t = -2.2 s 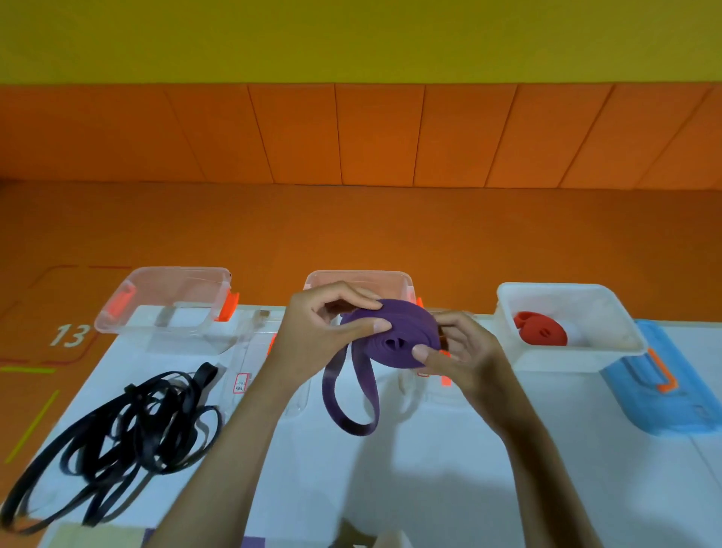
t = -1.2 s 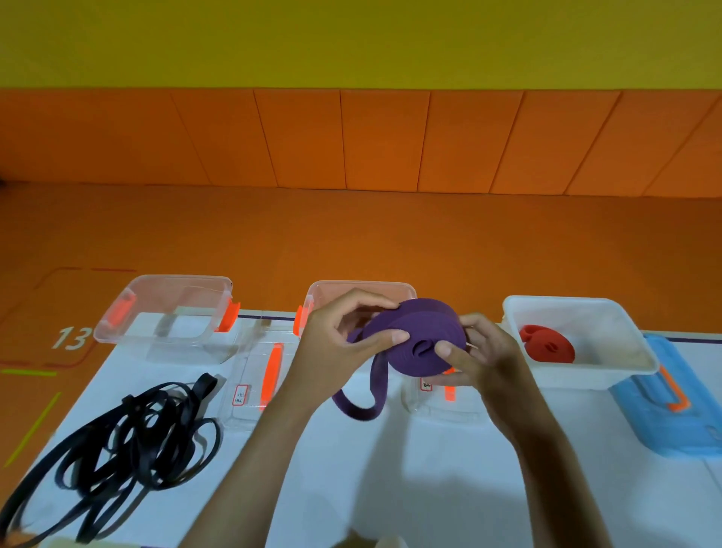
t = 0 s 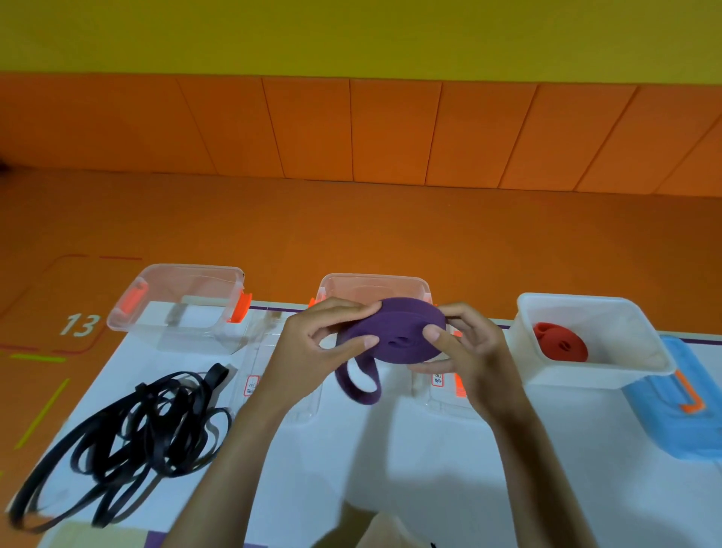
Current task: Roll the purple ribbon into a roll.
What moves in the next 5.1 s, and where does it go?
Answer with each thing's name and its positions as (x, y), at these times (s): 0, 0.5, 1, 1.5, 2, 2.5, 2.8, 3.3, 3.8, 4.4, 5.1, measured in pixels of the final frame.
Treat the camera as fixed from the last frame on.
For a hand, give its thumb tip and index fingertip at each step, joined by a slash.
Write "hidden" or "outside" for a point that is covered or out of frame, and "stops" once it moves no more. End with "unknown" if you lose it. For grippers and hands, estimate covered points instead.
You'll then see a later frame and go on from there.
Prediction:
purple ribbon: (399, 331) (369, 371) (333, 438) (331, 472) (351, 510) outside outside outside (305, 491) (382, 341) (408, 326)
left hand: (375, 337)/(376, 302) (357, 368)/(351, 332) (336, 409)/(331, 375) (259, 403)/(258, 380) (261, 460)/(268, 474) (196, 491)/(233, 483) (208, 506)/(213, 469) outside (276, 477)/(274, 442) (358, 337)/(352, 319) (380, 322)/(376, 311)
right hand: (424, 325)/(424, 315) (394, 359)/(390, 340) (341, 402)/(337, 375) (344, 439)/(345, 418) (354, 490)/(360, 463) (353, 532)/(361, 499) outside/(309, 545) outside (326, 483)/(345, 441) (391, 339)/(411, 315) (422, 306)/(435, 307)

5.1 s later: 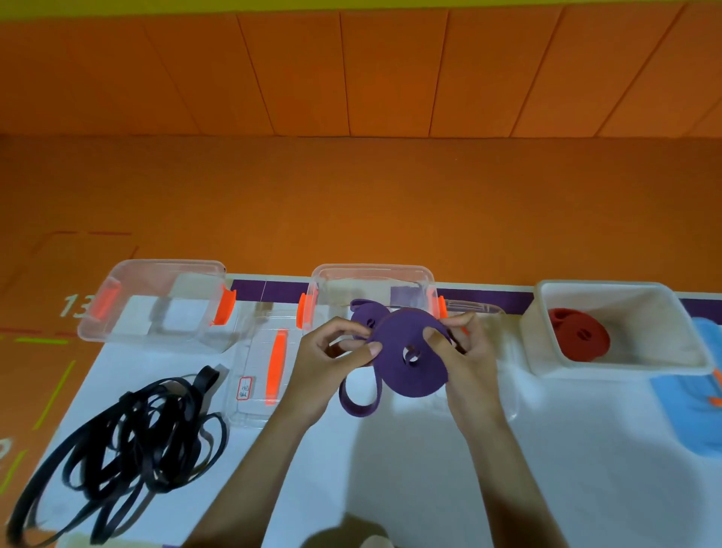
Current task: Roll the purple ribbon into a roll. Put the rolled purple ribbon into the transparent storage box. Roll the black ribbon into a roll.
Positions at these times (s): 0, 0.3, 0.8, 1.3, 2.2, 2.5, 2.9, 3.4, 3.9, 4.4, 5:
purple ribbon: (408, 353) (410, 365) (409, 353) (401, 323) (376, 316) stops
wide black ribbon: (116, 443) (116, 443) (116, 443) (116, 443) (116, 443) (116, 443) (116, 443) (116, 443) (116, 443) (126, 458) (135, 450)
left hand: (375, 345)/(369, 333) (384, 340)/(379, 333) (385, 334)/(374, 317) (370, 321)/(355, 306) (364, 295)/(355, 297) (364, 299)/(354, 301) (361, 302)/(352, 302) (334, 332)/(338, 326) (146, 414)/(158, 408) (62, 453)/(67, 431) (68, 452)/(72, 421)
right hand: (425, 329)/(441, 327) (412, 341)/(422, 317) (419, 334)/(435, 335) (413, 307)/(425, 298) (391, 319)/(406, 303) (389, 325)/(404, 309) (385, 327)/(395, 322) (361, 316)/(363, 314) (224, 406)/(225, 397) (128, 464)/(155, 437) (173, 434)/(174, 421)

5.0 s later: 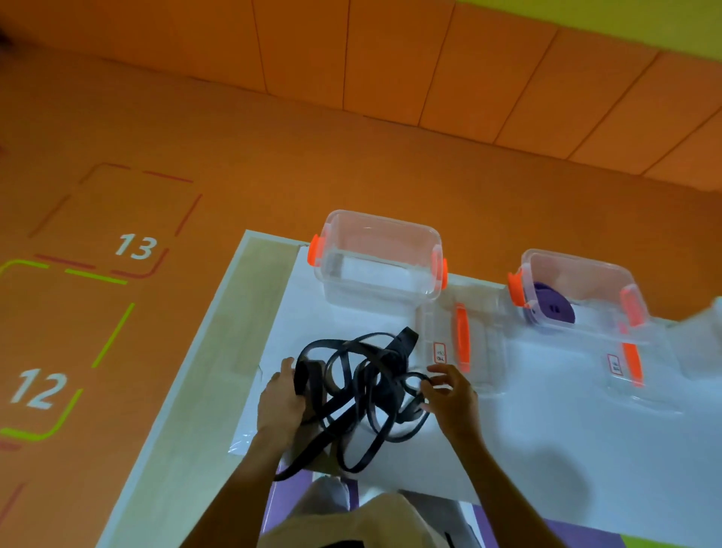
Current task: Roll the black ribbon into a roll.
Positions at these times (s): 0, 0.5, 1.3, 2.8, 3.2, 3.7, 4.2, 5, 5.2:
wide black ribbon: (336, 398) (343, 381) (332, 391) (336, 324) (317, 312) (358, 317) (370, 304) (370, 311) (373, 327)
left hand: (297, 390)/(292, 360) (305, 335)/(307, 314) (268, 374)/(280, 359) (287, 287)/(280, 276) (292, 276)/(283, 262) (364, 319)/(369, 288) (384, 310)/(374, 294) (383, 309)/(382, 287) (390, 321)/(395, 299)
right hand: (424, 385)/(429, 373) (423, 377)/(427, 361) (397, 380)/(393, 364) (398, 411)/(403, 383) (393, 397)/(393, 389) (373, 317)/(378, 300) (391, 290)/(400, 287) (399, 295)/(381, 287) (400, 305)/(389, 304)

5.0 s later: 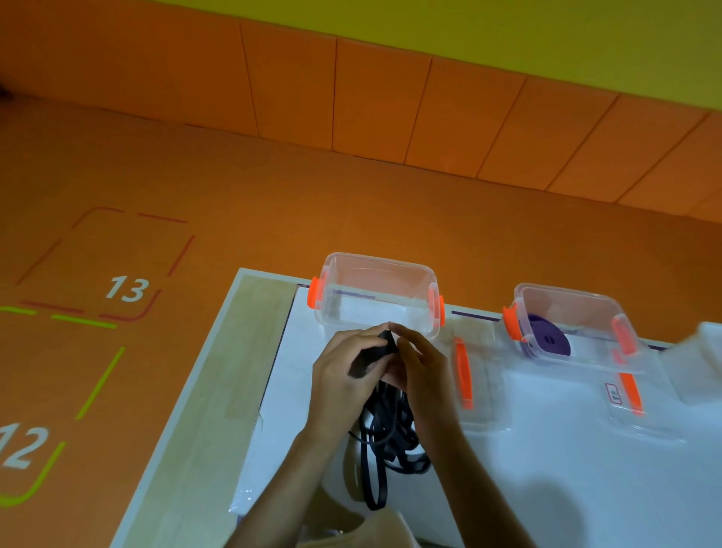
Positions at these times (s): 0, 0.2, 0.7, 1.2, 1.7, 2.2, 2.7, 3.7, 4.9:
wide black ribbon: (373, 355) (377, 371) (435, 363) (487, 345) (459, 340) (390, 295) (385, 312) (397, 305) (402, 311)
left hand: (388, 355)/(387, 334) (395, 366)/(400, 345) (444, 369)/(439, 352) (491, 353)/(494, 334) (460, 345)/(465, 321) (386, 304)/(383, 276) (384, 320)/(384, 293) (393, 306)/(398, 282) (399, 316)/(391, 299)
right hand: (403, 340)/(385, 332) (405, 351)/(394, 349) (452, 368)/(445, 352) (504, 357)/(497, 331) (479, 347)/(468, 330) (403, 297)/(393, 288) (401, 314)/(399, 301) (411, 310)/(408, 296) (404, 329)/(409, 303)

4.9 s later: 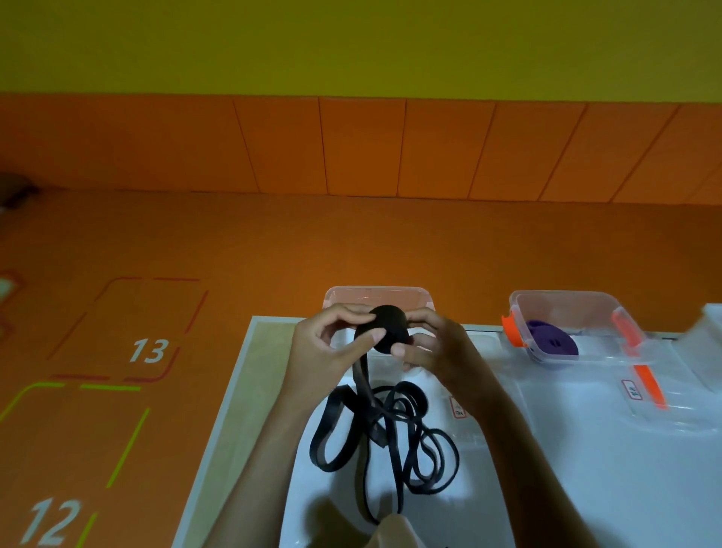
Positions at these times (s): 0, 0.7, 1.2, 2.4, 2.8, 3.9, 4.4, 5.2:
wide black ribbon: (385, 328) (435, 331) (437, 351) (397, 324) (402, 330) (405, 322) (394, 320) (383, 316)
left hand: (381, 332)/(372, 317) (436, 336)/(422, 313) (435, 358)/(417, 335) (390, 330)/(386, 298) (392, 332)/(385, 317) (392, 332)/(384, 315) (387, 322)/(377, 306) (369, 314)/(360, 285)
right hand: (390, 344)/(393, 320) (445, 334)/(445, 313) (448, 352)/(447, 330) (410, 323)/(405, 317) (410, 331)/(414, 324) (415, 329)/(418, 304) (411, 333)/(409, 305) (399, 330)/(401, 312)

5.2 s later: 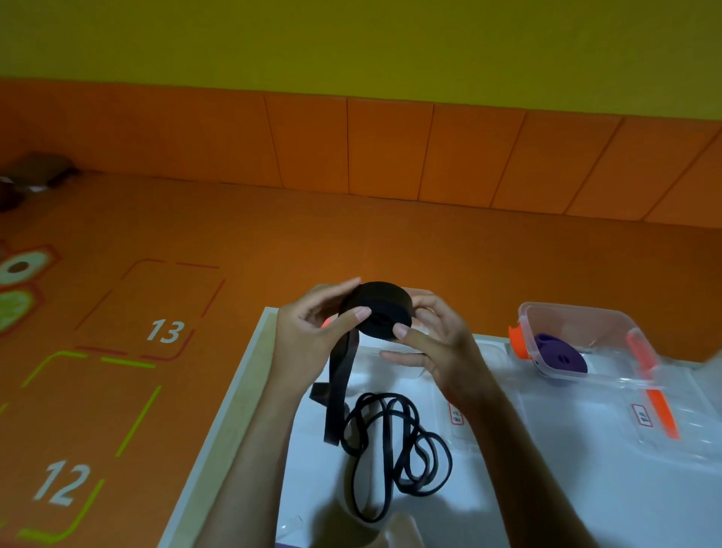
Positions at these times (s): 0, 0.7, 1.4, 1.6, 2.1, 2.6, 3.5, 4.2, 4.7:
wide black ribbon: (379, 311) (373, 313) (365, 314) (372, 309) (372, 318) (359, 322) (360, 336) (365, 326) (380, 344)
left hand: (365, 307)/(358, 278) (361, 311)/(357, 291) (348, 319)/(340, 292) (352, 315)/(345, 297) (352, 317)/(351, 299) (340, 319)/(331, 294) (344, 318)/(347, 302) (347, 328)/(345, 295) (313, 327)/(330, 319)
right hand: (394, 325)/(399, 309) (381, 315)/(384, 299) (374, 334)/(378, 313) (389, 309)/(390, 296) (384, 331)/(393, 298) (372, 344)/(380, 320) (376, 327)/(375, 314) (384, 329)/(390, 290) (379, 328)/(379, 309)

